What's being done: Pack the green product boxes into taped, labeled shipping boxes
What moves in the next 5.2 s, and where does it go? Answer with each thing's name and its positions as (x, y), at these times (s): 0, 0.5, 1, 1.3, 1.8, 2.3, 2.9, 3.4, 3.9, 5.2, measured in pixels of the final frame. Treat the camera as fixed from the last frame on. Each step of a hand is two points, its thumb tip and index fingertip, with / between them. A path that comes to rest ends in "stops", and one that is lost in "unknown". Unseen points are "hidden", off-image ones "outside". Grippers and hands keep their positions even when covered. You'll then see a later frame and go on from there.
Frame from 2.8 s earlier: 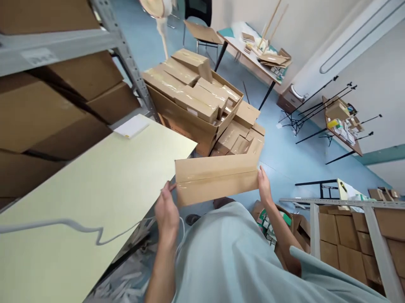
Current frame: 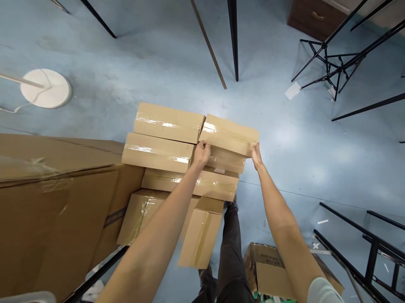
long taped cardboard box: (229, 136) (237, 148) stops
green product box with pink picture: hidden hidden hidden hidden hidden hidden outside outside outside (275, 299)
left hand: (209, 143)/(207, 141) (205, 226)/(206, 220) outside unknown
right hand: (253, 142)/(258, 141) (264, 181)/(266, 173) outside unknown

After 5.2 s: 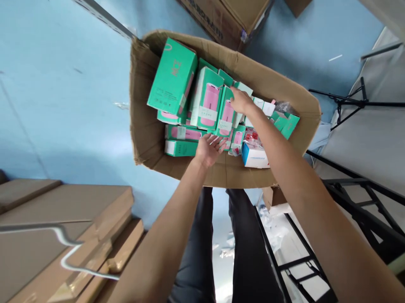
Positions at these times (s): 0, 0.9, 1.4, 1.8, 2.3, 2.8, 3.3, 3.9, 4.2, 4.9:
green product box with pink picture: (226, 111) outside hidden hidden outside outside outside outside outside outside
left hand: (211, 134)/(215, 133) (191, 282)/(211, 285) unknown
right hand: (228, 101)/(227, 89) outside/(319, 300) unknown

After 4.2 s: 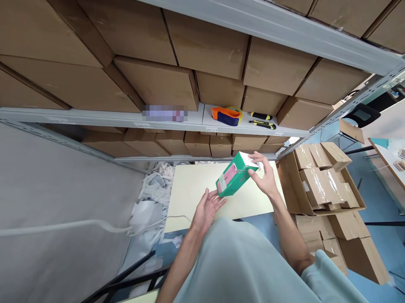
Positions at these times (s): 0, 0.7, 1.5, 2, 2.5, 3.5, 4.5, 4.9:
green product box with pink picture: (236, 174) (234, 182) (240, 188) (238, 184) (227, 187) (227, 188) (231, 188) (233, 192)
left hand: (208, 187)/(219, 190) (217, 192)/(224, 193) (231, 201)/(236, 196) (228, 202)/(224, 194) (223, 207)/(221, 199) (223, 209)/(218, 200) (226, 206)/(220, 192) (220, 208)/(227, 204)
right hand: (248, 169)/(252, 165) (242, 165)/(246, 164) (245, 166)/(243, 164) (239, 171)/(243, 157) (239, 173)/(239, 160) (236, 170)/(237, 156) (234, 175)/(241, 152) (238, 176)/(240, 155)

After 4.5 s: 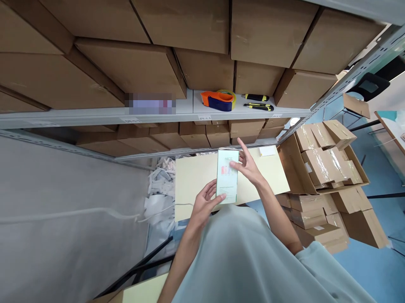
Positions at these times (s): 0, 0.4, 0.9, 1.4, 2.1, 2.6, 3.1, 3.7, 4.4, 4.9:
green product box with pink picture: (228, 176) (230, 179) (231, 175) (220, 190) (206, 179) (186, 177) (181, 172) (184, 175) stops
left hand: (226, 193)/(219, 180) (220, 195)/(228, 191) (225, 191)/(220, 182) (198, 177)/(217, 178) (185, 198)/(198, 196) (170, 188)/(177, 186) (166, 192)/(169, 191) outside outside unknown
right hand: (231, 162)/(237, 138) (235, 163)/(236, 141) (233, 163)/(232, 152) (217, 209)/(213, 202) (197, 167)/(198, 163) (177, 164)/(181, 162) (176, 162)/(186, 154) (173, 269)/(172, 248) outside outside

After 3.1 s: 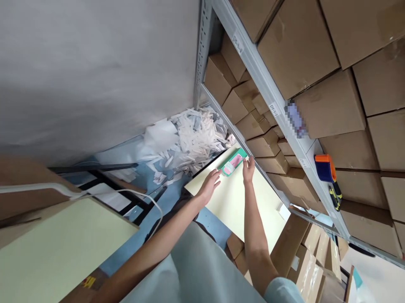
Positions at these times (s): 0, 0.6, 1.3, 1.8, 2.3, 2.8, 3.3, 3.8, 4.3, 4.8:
foldable brown cardboard shipping box: (28, 189) (28, 189) (28, 189) outside outside outside outside hidden outside (213, 190)
left hand: (220, 171)/(219, 169) outside unknown
right hand: (245, 156)/(250, 154) (195, 275)/(198, 241) unknown

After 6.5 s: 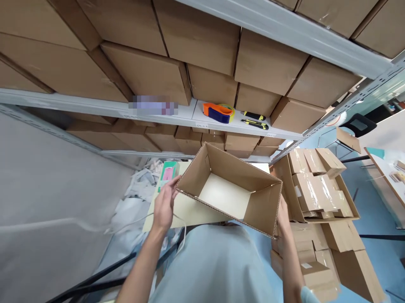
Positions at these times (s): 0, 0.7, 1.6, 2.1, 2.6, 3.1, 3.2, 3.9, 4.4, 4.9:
foldable brown cardboard shipping box: (229, 189) (232, 185) (227, 186) (227, 186) (228, 183) (234, 182) (236, 182) (234, 183) stops
left hand: (169, 184)/(181, 176) (182, 188)/(182, 187) (188, 197)/(188, 195) (189, 197)/(191, 193) (185, 196)/(187, 190) (208, 185)/(208, 192) (208, 181)/(208, 191) (210, 170)/(209, 176) (210, 172)/(208, 170) (214, 177)/(205, 169)
right hand: (277, 195)/(271, 192) (274, 188)/(271, 187) (257, 186)/(260, 175) (256, 184)/(260, 167) (248, 156)/(252, 156) (248, 156)/(249, 159) (248, 159)/(247, 158) (246, 160)/(247, 162) (252, 185)/(255, 177) (262, 172)/(268, 164)

